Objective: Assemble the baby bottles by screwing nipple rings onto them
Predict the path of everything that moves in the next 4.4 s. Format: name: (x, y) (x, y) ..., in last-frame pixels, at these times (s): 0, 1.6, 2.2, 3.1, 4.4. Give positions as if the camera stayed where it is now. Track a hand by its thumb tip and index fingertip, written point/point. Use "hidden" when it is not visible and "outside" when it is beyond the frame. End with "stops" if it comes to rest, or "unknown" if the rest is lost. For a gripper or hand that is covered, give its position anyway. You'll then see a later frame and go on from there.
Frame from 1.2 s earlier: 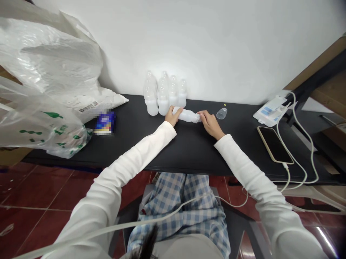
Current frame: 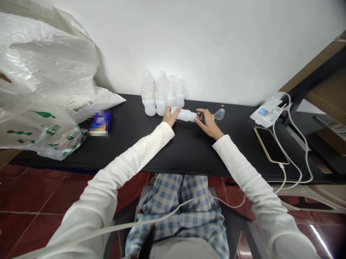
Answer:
small frosted baby bottle body: (182, 114) (197, 122) (180, 113) (184, 116) (193, 121)
clear bottle cap: (220, 114) (220, 114) (218, 113) (201, 118) (209, 121)
translucent screw ring: (194, 117) (207, 119) (192, 115) (196, 118) (204, 121)
left hand: (180, 108)/(176, 111) (192, 129)/(195, 125) (179, 103)/(174, 108) (183, 107)/(177, 112) (194, 126)/(189, 114)
right hand: (194, 119)/(195, 112) (207, 112)/(204, 120) (214, 111)/(216, 110) (202, 115)/(205, 115) (211, 110)/(206, 117)

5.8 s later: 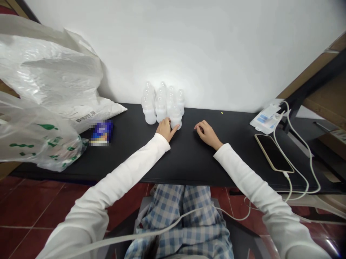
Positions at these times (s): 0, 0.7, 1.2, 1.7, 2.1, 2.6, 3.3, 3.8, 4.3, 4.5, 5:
small frosted baby bottle body: (176, 120) (170, 119) (170, 119) (170, 119) (170, 119) (170, 115) (194, 127) (193, 127) (195, 131) (194, 131) (189, 128)
clear bottle cap: (175, 101) (170, 101) (170, 101) (170, 101) (170, 101) (170, 99) (207, 131) (208, 130) (210, 129) (210, 129) (208, 122)
translucent screw ring: (175, 110) (170, 110) (170, 110) (170, 110) (170, 110) (171, 107) (202, 130) (203, 129) (206, 130) (205, 130) (202, 124)
left hand: (177, 125)/(171, 123) (191, 131)/(192, 128) (189, 125)/(187, 117) (189, 125)/(187, 118) (189, 124)/(191, 122) (176, 116)/(164, 106) (189, 129)/(197, 120) (190, 130)/(197, 122) (196, 137)/(197, 124) (196, 137)/(196, 126) (189, 118)/(193, 127)
right hand: (197, 127)/(195, 130) (195, 128)/(194, 130) (198, 127)/(196, 128) (197, 128)/(196, 127) (198, 128)/(196, 127) (198, 128)/(196, 128) (219, 113)/(206, 121) (211, 115)/(206, 126) (212, 116)/(208, 128) (213, 116)/(206, 129) (208, 120)/(204, 117)

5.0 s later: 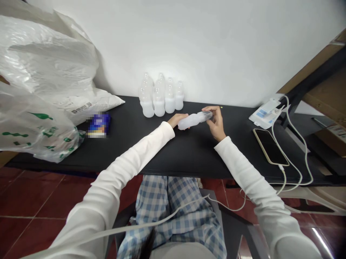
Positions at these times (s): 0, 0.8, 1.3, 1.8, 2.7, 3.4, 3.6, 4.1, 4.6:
small frosted baby bottle body: (189, 122) (189, 121) (190, 122) (189, 118) (191, 110) (213, 102) stops
clear bottle cap: (207, 115) (207, 112) (209, 114) (222, 109) (214, 116) (214, 116) hidden hidden hidden
translucent screw ring: (201, 117) (201, 115) (204, 116) (217, 110) hidden hidden hidden hidden hidden
left hand: (188, 112)/(192, 120) (190, 112)/(192, 120) (190, 114)/(194, 121) (187, 110)/(192, 117) (188, 120)/(186, 113) (186, 121)/(190, 120) stops
right hand: (207, 114)/(203, 110) (208, 112)/(205, 106) (207, 108)/(206, 114) (226, 105)/(221, 104) (194, 122)/(189, 117) (212, 107)/(209, 106) (211, 107)/(209, 104) (211, 107)/(209, 102) (214, 109)/(214, 108)

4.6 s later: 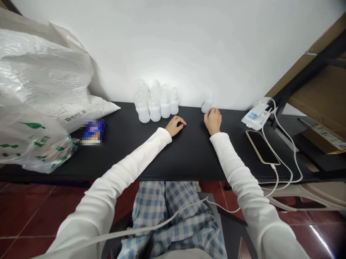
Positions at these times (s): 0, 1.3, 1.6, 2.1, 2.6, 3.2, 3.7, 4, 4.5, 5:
clear bottle cap: hidden (192, 123) (190, 124) (186, 124) (191, 122) (186, 121) (182, 120) (182, 121) (188, 121) (185, 120)
translucent screw ring: hidden (188, 124) (186, 125) (182, 125) (185, 123) (181, 121) (178, 121) (179, 121) (182, 122) (178, 122)
left hand: (182, 125)/(186, 125) (190, 119)/(184, 125) (188, 120)/(184, 125) (184, 119)/(183, 123) (187, 116)/(184, 122) (183, 115)/(179, 120) (180, 115)/(178, 119) (181, 114)/(179, 119) (182, 114)/(179, 121) (177, 115)/(177, 119)
right hand: (208, 113)/(208, 112) (192, 115)/(191, 121) (189, 118)/(189, 123) (183, 126)/(182, 123) (187, 119)/(187, 116) (182, 124)/(181, 119) (187, 124)/(178, 124) (188, 124)/(182, 125) (187, 120)/(187, 118) (189, 121)/(182, 118)

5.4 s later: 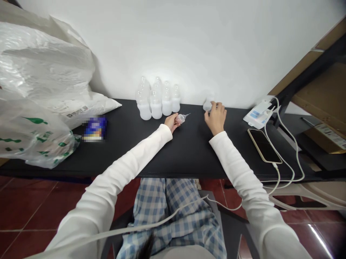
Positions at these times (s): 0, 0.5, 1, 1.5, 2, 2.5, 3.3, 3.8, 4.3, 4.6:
clear bottle cap: (213, 110) (214, 112) (215, 115) (215, 115) (215, 115) (215, 115) (217, 113) stops
translucent screw ring: (180, 119) (181, 119) (183, 119) (183, 119) (181, 121) (184, 120) (188, 122) (191, 122) (189, 114) (189, 114)
clear silicone nipple: (186, 116) (187, 116) (187, 117) (187, 119) (184, 119) (197, 115) (205, 116) stops
left hand: (178, 113)/(179, 116) (178, 113)/(180, 116) (184, 111)/(184, 116) (184, 109)/(185, 117) (182, 110)/(186, 121) (186, 113)/(184, 117) (187, 125)/(186, 120) (189, 127)/(191, 126) (183, 122)/(183, 114) (160, 110)/(151, 95)
right hand: (206, 110)/(210, 104) (201, 110)/(202, 109) (185, 119)/(188, 117) (185, 117)/(187, 118) (182, 121)/(183, 122) (196, 116)/(196, 114) (205, 114)/(209, 109) (217, 117)/(217, 112) (198, 118)/(192, 117) (194, 120)/(190, 118)

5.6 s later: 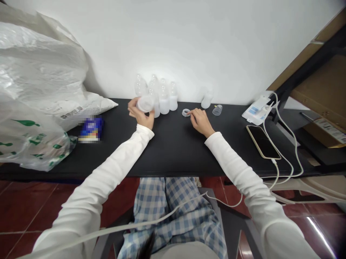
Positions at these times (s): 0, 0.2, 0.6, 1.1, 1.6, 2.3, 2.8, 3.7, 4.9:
tall frosted baby bottle body: (144, 105) (172, 114) (185, 114) (185, 119) (178, 115) (179, 116) (177, 111) (186, 110) (206, 101)
capped nipple and ring assembly: (148, 102) (189, 113) (201, 113) (201, 117) (194, 113) (195, 117) (207, 105) (197, 119) (197, 119)
left hand: (153, 111)/(141, 99) (173, 121)/(171, 108) (182, 119)/(187, 108) (187, 127)/(178, 113) (169, 105)/(173, 118) (172, 105)/(174, 116) (167, 103)/(175, 115) (184, 121)/(178, 110) (184, 125)/(187, 117)
right hand: (191, 115)/(187, 115) (200, 107)/(192, 110) (202, 103)/(199, 112) (203, 109)/(200, 117) (191, 117)/(190, 111) (193, 112)/(193, 113) (204, 106)/(203, 100) (186, 118)/(188, 112) (210, 103)/(219, 98)

